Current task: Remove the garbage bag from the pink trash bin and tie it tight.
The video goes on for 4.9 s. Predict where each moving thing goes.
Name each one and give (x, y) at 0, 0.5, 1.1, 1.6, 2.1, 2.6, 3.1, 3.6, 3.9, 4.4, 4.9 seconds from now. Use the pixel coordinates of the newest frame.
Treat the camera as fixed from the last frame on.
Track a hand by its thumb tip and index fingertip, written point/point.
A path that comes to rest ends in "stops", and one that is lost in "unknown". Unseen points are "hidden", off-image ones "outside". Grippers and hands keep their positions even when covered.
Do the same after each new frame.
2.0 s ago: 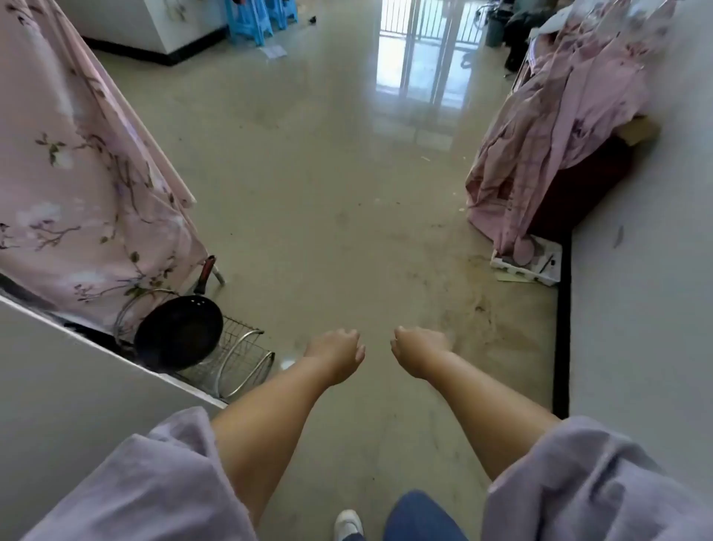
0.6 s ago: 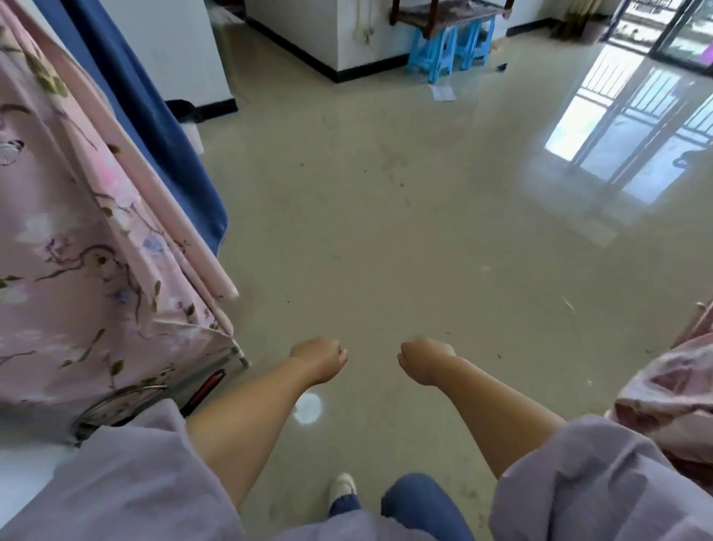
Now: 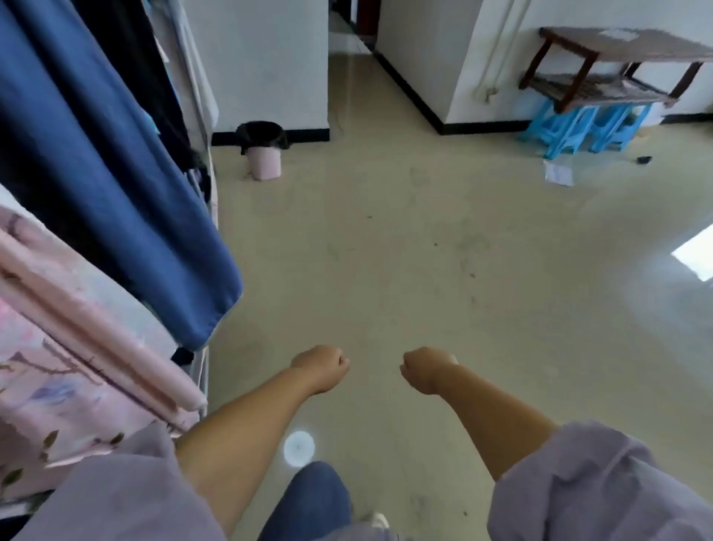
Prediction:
left hand: (344, 355)/(333, 371) (315, 218)/(312, 230) (318, 131)/(315, 142) (280, 98)/(277, 108) (265, 90)/(265, 98) (258, 129)/(259, 134) (247, 143)/(236, 142) (249, 142)/(250, 153) (245, 143)/(250, 150) (247, 147)/(247, 151) (249, 145)/(252, 146)
right hand: (410, 363)/(412, 366) (363, 218)/(367, 224) (357, 129)/(359, 136) (316, 96)/(319, 104) (296, 85)/(299, 92) (287, 125)/(288, 129) (279, 136)/(285, 137) (278, 137)/(280, 144) (283, 140)/(287, 144) (287, 139)/(291, 148) (285, 137)/(286, 141)

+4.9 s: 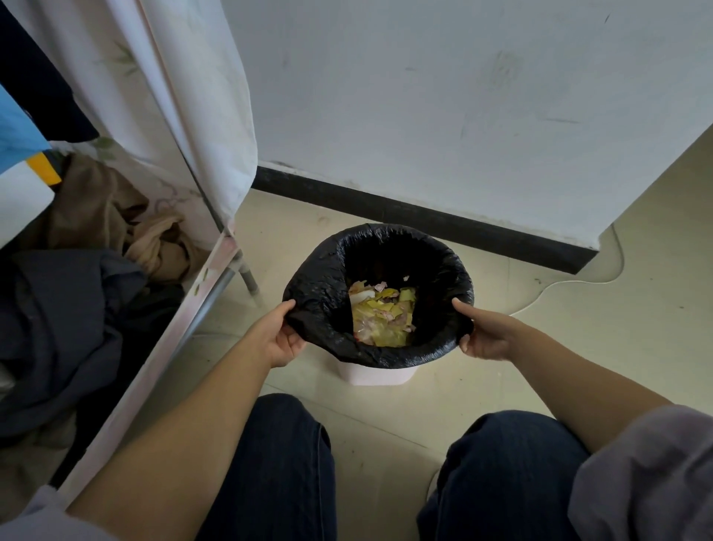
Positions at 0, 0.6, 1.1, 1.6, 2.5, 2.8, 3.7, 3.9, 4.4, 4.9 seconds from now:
black garbage bag with food scraps: (379, 297) (381, 296) (382, 297) (387, 291) (375, 277) (375, 285) (382, 300) (388, 299) (386, 309) (446, 191)
pink trash bin: (377, 374) (377, 374) (377, 374) (377, 374) (377, 374) (377, 374) (377, 374) (377, 374) (377, 374) (386, 299)
left hand: (301, 302)/(308, 311) (303, 303)/(308, 312) (304, 306)/(314, 319) (298, 291)/(305, 294) (351, 276)/(363, 282) (330, 253)/(334, 253) (382, 245)/(381, 247) (364, 251)/(385, 239) (331, 270)/(311, 244) (328, 287)/(319, 285)
right hand: (448, 303)/(446, 317) (466, 320)/(466, 324) (459, 320)/(463, 334) (493, 303)/(504, 306) (366, 319)/(373, 313) (405, 312)/(416, 323) (407, 294)/(387, 289) (425, 289)/(422, 275) (418, 270)/(404, 267) (536, 131)/(528, 118)

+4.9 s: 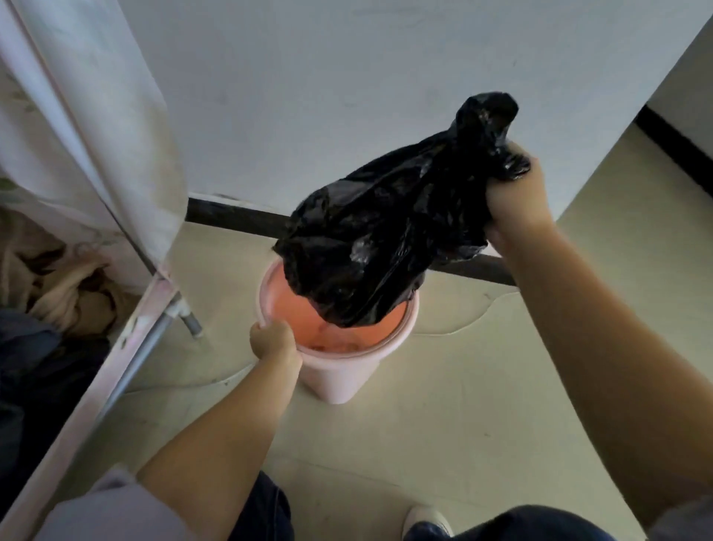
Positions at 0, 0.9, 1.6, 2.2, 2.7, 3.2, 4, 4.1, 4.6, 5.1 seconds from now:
black garbage bag with food scraps: (384, 223) (476, 414) (485, 390) (489, 385) (502, 378) (490, 401) (479, 443) (473, 442) (472, 447) (453, 440)
pink trash bin: (338, 335) (339, 299) (325, 293) stops
left hand: (277, 327)/(267, 324) (324, 336)/(337, 337) (438, 327)/(452, 308) (419, 268)/(430, 269) (453, 265)/(453, 264) (534, 338)/(535, 303) (487, 371)/(503, 389) (479, 387)/(488, 396) (468, 359)/(459, 367) (356, 389)/(349, 378)
right hand: (461, 164)/(453, 151) (507, 372)/(497, 371) (529, 378)/(541, 362) (536, 393)/(531, 415) (622, 287)/(618, 289) (505, 329)/(500, 346) (513, 388)/(508, 391) (509, 381)/(501, 378) (500, 386)/(480, 373) (593, 453)/(593, 448)

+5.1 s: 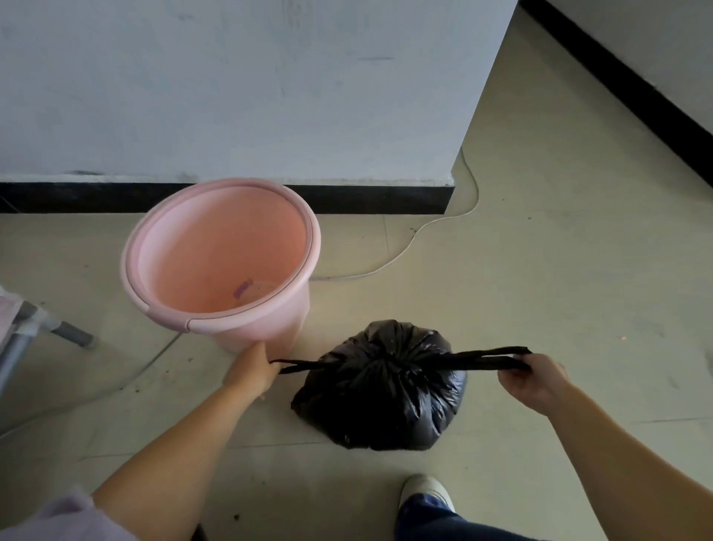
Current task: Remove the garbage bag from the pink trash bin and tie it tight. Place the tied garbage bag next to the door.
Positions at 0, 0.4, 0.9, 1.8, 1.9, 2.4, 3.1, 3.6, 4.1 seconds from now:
black garbage bag with food scraps: (384, 386) (384, 382) (383, 398) (395, 366) (407, 337) hidden hidden hidden hidden
left hand: (277, 361)/(269, 352) (285, 345)/(293, 352) (399, 350)/(402, 336) (406, 304)/(391, 314) (422, 280)/(404, 295) unknown
right hand: (516, 362)/(514, 358) (491, 302)/(501, 309) (376, 344)/(405, 360) (425, 302)/(431, 309) (445, 277)/(451, 286) unknown

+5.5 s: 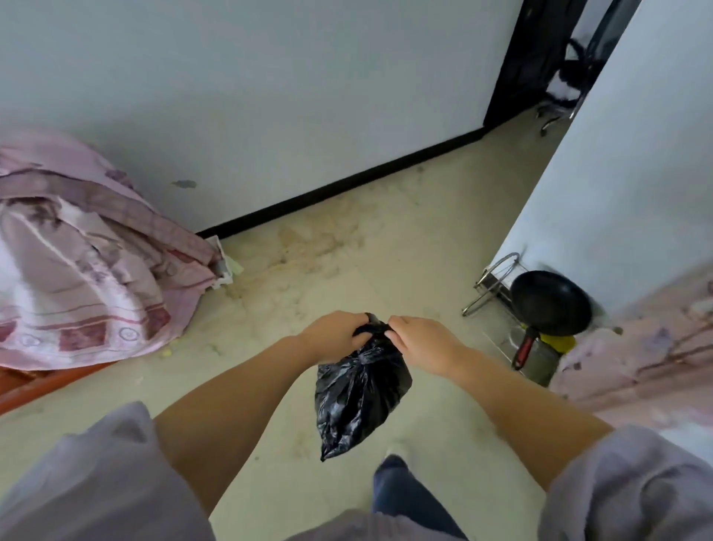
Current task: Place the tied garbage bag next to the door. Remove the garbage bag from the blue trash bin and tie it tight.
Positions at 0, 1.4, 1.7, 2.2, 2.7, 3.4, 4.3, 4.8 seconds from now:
black garbage bag with food scraps: (360, 389) (462, 98) (495, 72) (505, 54) (503, 67) (475, 125) stops
left hand: (370, 330)/(365, 335) (468, 78)/(462, 84) (498, 56)/(493, 62) (509, 41)/(505, 47) (489, 59)/(491, 59) (464, 73)/(468, 69) (476, 42)/(474, 47) (441, 29)/(437, 36)
right hand: (387, 327)/(393, 324) (479, 79)/(482, 85) (507, 58)/(509, 64) (518, 40)/(519, 46) (499, 57)/(500, 62) (478, 116)/(479, 120) (492, 43)/(496, 41) (461, 30)/(465, 29)

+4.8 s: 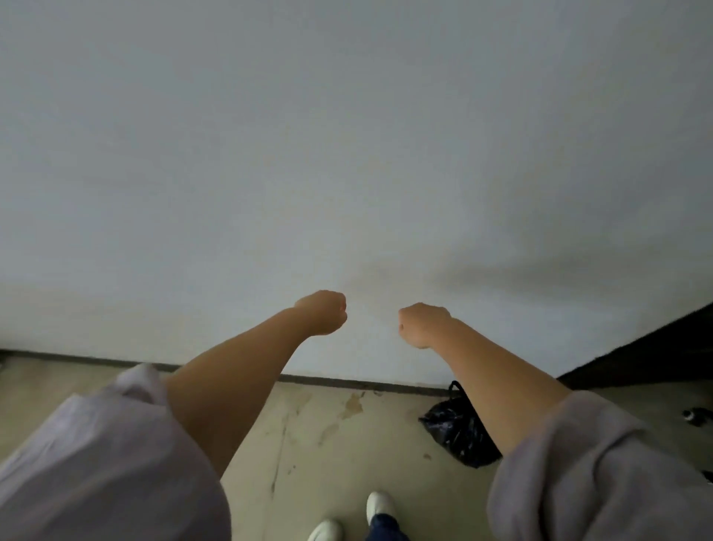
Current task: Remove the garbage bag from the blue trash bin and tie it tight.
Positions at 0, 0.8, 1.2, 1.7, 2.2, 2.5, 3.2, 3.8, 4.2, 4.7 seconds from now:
left hand: (339, 307)/(339, 308) outside outside outside outside unknown
right hand: (416, 324)/(417, 336) (24, 518)/(44, 503) outside outside outside outside outside outside outside outside

